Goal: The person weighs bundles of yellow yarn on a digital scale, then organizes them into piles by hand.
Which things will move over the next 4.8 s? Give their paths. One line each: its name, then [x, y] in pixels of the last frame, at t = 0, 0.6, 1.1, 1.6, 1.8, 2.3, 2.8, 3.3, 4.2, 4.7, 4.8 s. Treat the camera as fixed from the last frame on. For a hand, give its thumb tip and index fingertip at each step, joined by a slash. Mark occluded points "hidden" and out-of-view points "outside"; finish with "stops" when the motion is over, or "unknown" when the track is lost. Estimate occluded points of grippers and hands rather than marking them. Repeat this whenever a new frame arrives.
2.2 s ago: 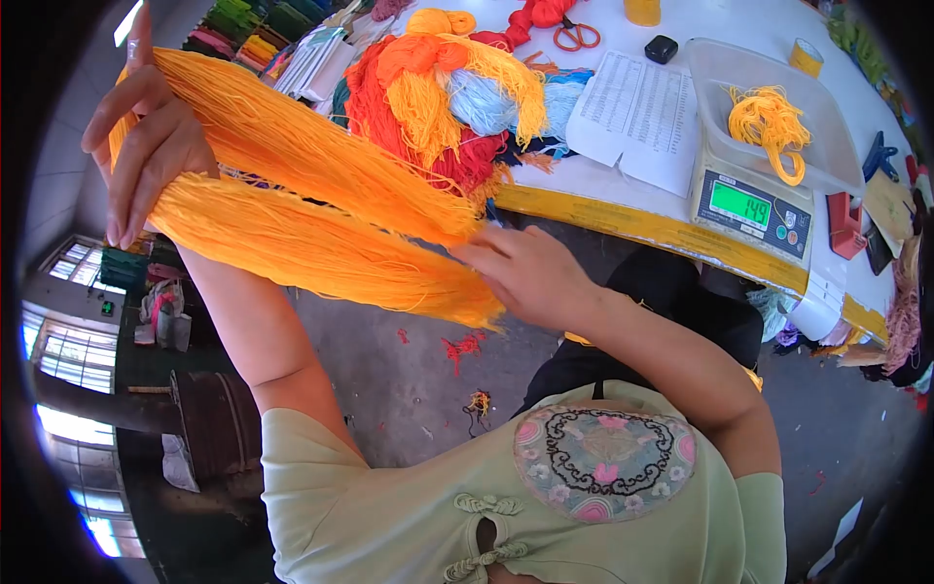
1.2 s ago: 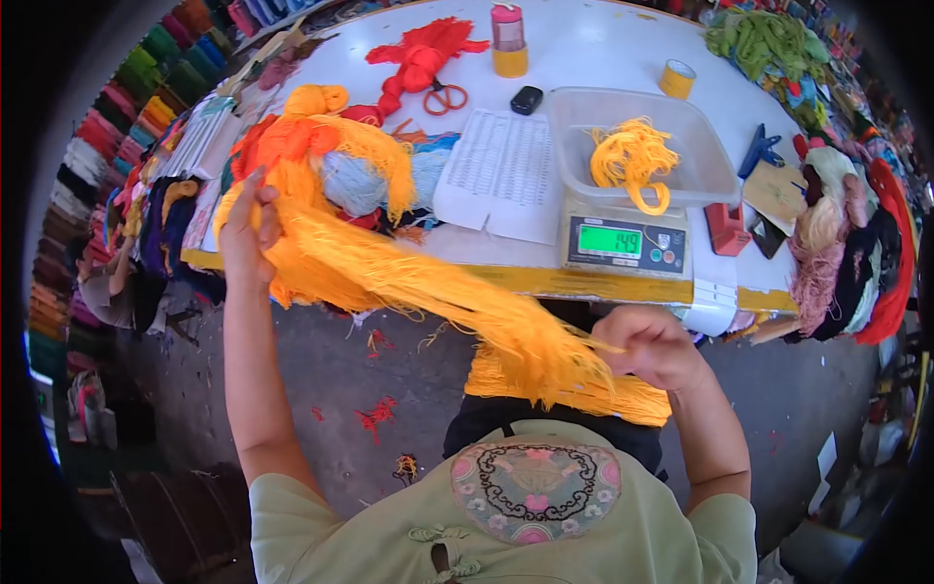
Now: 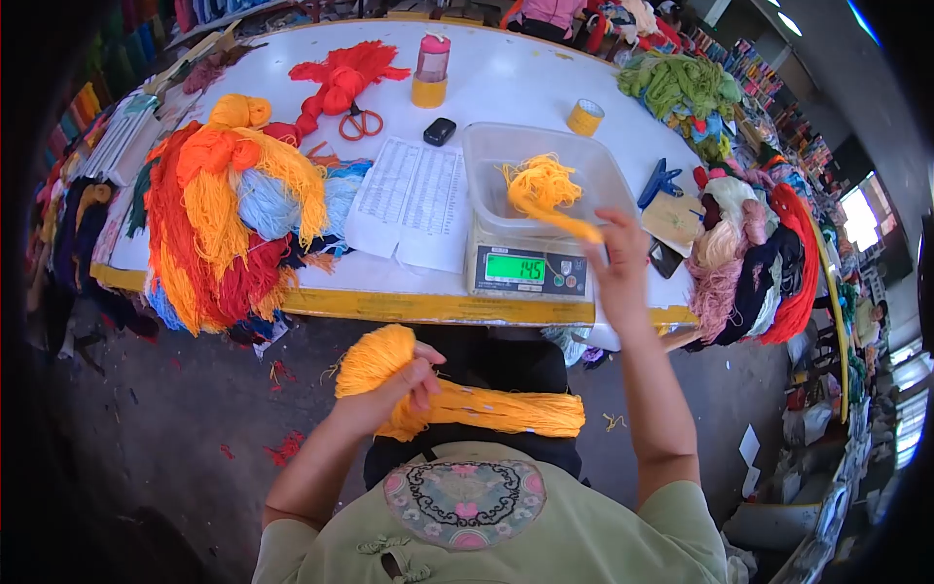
large yellow yarn hank: [379, 372] [459, 353] [469, 356] [473, 352] [478, 359] [378, 350] [509, 388] [484, 379] [472, 364] [449, 372] [448, 380]
small yellow yarn bundle: [544, 193] [639, 402] [564, 356] [539, 346] [546, 352] [641, 395] [603, 392] [567, 389] [553, 378] [535, 380] [520, 391]
left hand: [420, 361]/[434, 360] [502, 336]/[538, 322] [513, 347]/[535, 336] [505, 358]/[514, 332] [509, 369]/[514, 341] [404, 332]/[422, 311] [562, 415]/[571, 382] [537, 393]/[550, 367] [534, 384]/[539, 339] [510, 376]/[518, 319] [513, 377]/[522, 332]
right hand: [584, 246]/[593, 233] [547, 363]/[546, 354] [537, 364]/[538, 362] [542, 348]/[518, 340] [550, 362]/[527, 365] [693, 391]/[696, 394] [548, 409]/[550, 400] [634, 327]/[638, 312] [608, 361]/[610, 354] [521, 369]/[516, 338] [520, 372]/[518, 340]

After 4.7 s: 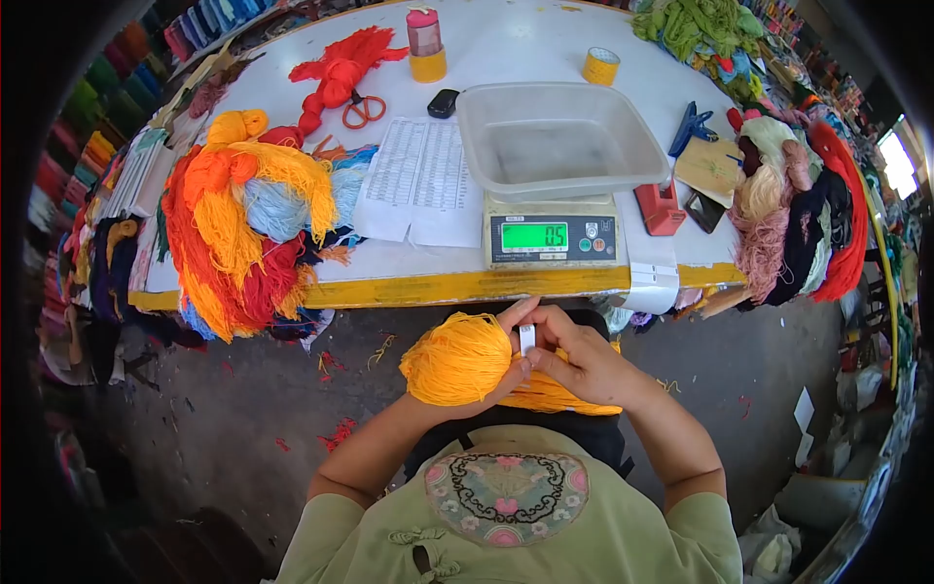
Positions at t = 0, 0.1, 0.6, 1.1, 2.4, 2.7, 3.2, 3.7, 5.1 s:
large yellow yarn hank: [457, 359] [455, 368] [458, 356] [450, 358] [275, 355] [316, 330] [370, 311] [271, 342] hidden
small yellow yarn bundle: [559, 359] [543, 372] [552, 374] [560, 363] hidden hidden hidden hidden hidden
small yellow yarn bundle: hidden hidden hidden hidden hidden hidden [460, 282] [561, 333] hidden
small white label: [527, 339] [529, 336] [528, 375] [534, 354] hidden hidden hidden hidden hidden
left hand: [525, 359]/[529, 296] [528, 360]/[533, 311] [529, 369]/[525, 385] [526, 354]/[528, 345] [307, 462]/[319, 238] [366, 386]/[363, 253] [432, 317]/[438, 263] [174, 315]/[177, 310] unknown
right hand: [535, 352]/[528, 318] [535, 354]/[532, 319] [536, 377]/[537, 369] [539, 367]/[542, 327] [429, 375]/[424, 336] [409, 331]/[421, 318] [460, 313]/[465, 311] [713, 307]/[710, 318] unknown

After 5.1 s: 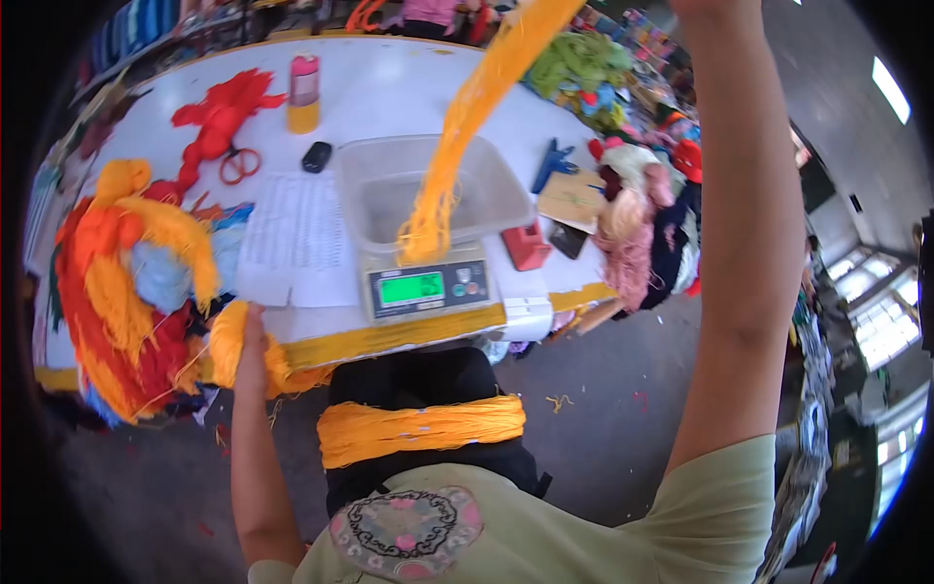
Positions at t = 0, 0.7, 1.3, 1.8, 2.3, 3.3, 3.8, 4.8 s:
large yellow yarn hank: hidden [260, 388] [320, 401] [310, 399] [302, 397] [286, 480] [253, 500] [380, 424]
small yellow yarn bundle: hidden [418, 209] [418, 209] [418, 209] [418, 209] [418, 209] [419, 214] [429, 314]

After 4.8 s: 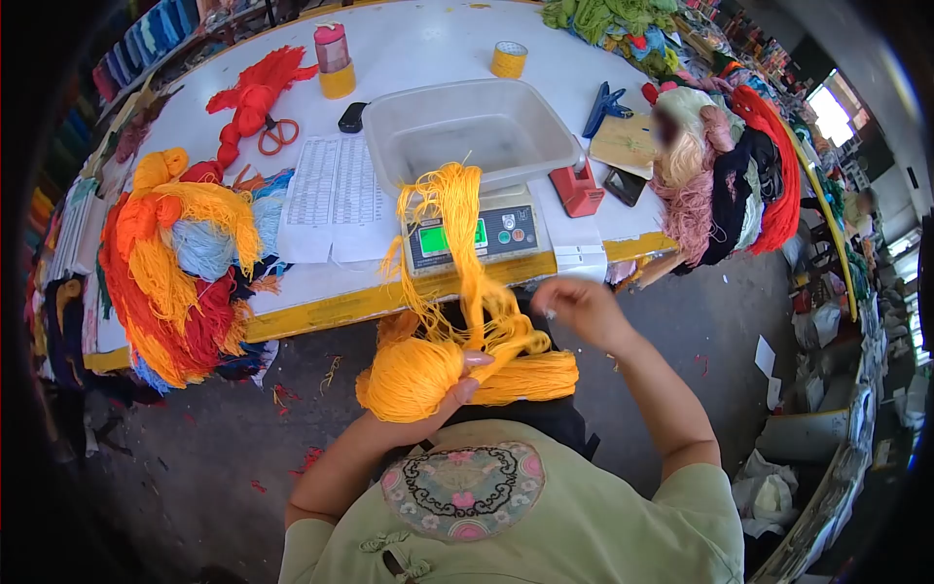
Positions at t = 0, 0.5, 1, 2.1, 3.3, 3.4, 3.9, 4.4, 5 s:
large yellow yarn hank: [409, 377] [397, 367] [386, 372] [367, 363] [307, 364] [311, 364] [323, 352] [252, 371] [165, 413]
small yellow yarn bundle: [467, 263] [460, 253] [448, 239] [446, 246] hidden hidden hidden hidden hidden
small yellow yarn bundle: hidden hidden hidden hidden hidden [375, 321] [394, 306] [442, 327] [568, 327]
left hand: [472, 388]/[483, 360] [461, 375]/[465, 325] [447, 367]/[434, 305] [430, 355]/[427, 342] [312, 392]/[362, 295] [315, 375]/[359, 291] [378, 349]/[369, 295] [175, 353]/[183, 350] [103, 393]/[105, 383]
right hand: [544, 310]/[543, 307] [562, 283]/[565, 275] [453, 351]/[444, 323] [469, 359]/[453, 327] [366, 363]/[362, 342] [377, 354]/[377, 340] [394, 325]/[394, 322] [542, 300]/[542, 317] [666, 278]/[666, 294]

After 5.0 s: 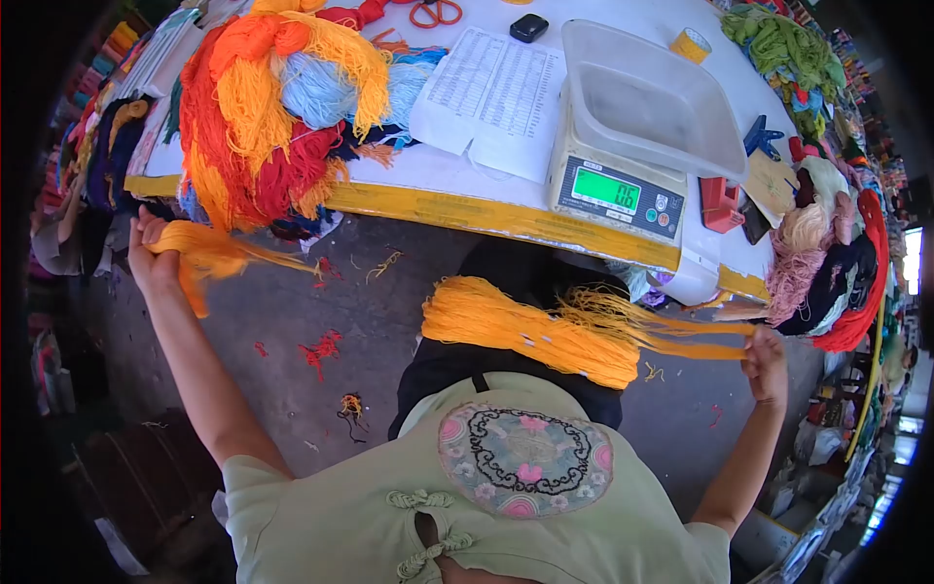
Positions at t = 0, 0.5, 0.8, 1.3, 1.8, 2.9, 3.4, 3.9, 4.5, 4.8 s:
large yellow yarn hank: [197, 255] [369, 211] [379, 183] [381, 241] [474, 264] [429, 305] [369, 349] [349, 332] [496, 339] [493, 328]
small yellow yarn bundle: [664, 330] [748, 89] [640, 81] [629, 108] [629, 108] [629, 108] [629, 108] [629, 108] [585, 200] [586, 199]
left hand: [132, 219]/[139, 209] [415, 138]/[425, 149] [424, 142]/[425, 156] [471, 200]/[490, 201] [535, 268]/[550, 229] [428, 360]/[438, 335] [346, 367]/[347, 372] [330, 349]/[394, 287] [578, 365]/[604, 326] [561, 354]/[588, 322]

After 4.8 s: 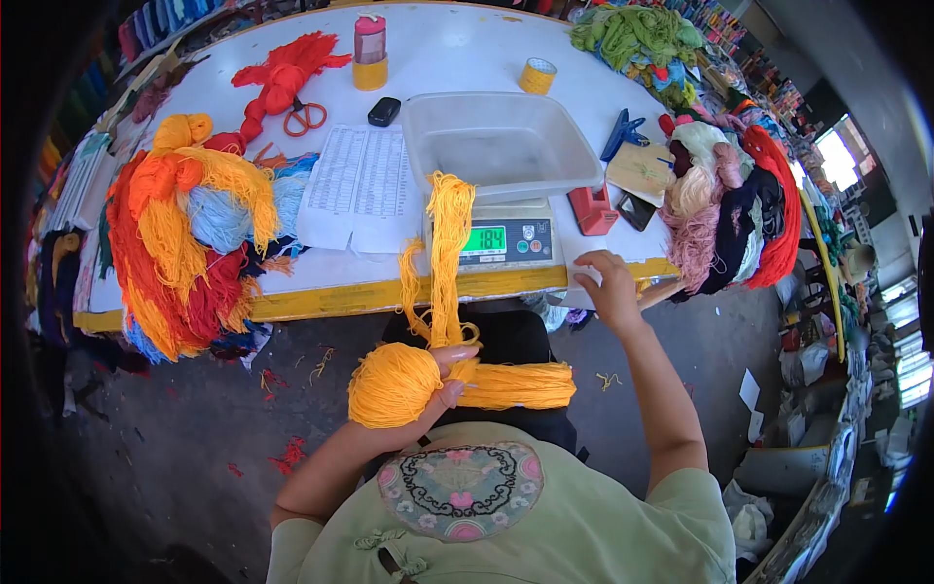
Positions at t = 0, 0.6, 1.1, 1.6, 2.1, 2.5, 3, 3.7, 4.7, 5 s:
large yellow yarn hank: [394, 384] [396, 381] [393, 374] [379, 388] [379, 368] [369, 362] [286, 364] [260, 372] [354, 330] [360, 342]
small yellow yarn bundle: [447, 255] [445, 251] [446, 244] [447, 249] [445, 252] [444, 251] [484, 332] hidden hidden hidden
small white label: hidden hidden [461, 379] [451, 371] [442, 362] [440, 346] [368, 373] hidden hidden hidden
left hand: [458, 389]/[472, 356] [455, 382]/[467, 351] [461, 382]/[460, 325] [441, 370]/[445, 349] [444, 369]/[449, 373] [434, 351]/[431, 336] [326, 372]/[335, 366] [297, 397]/[327, 299] [389, 343]/[391, 287] [403, 371]/[413, 329]
right hand: [577, 279]/[579, 267] [585, 272]/[590, 265] [473, 364]/[464, 357] [453, 357]/[445, 327] [458, 367]/[459, 352] [456, 356]/[453, 327] [587, 325]/[585, 316] [455, 370]/[445, 340] [420, 319]/[413, 320] [432, 326]/[431, 330]

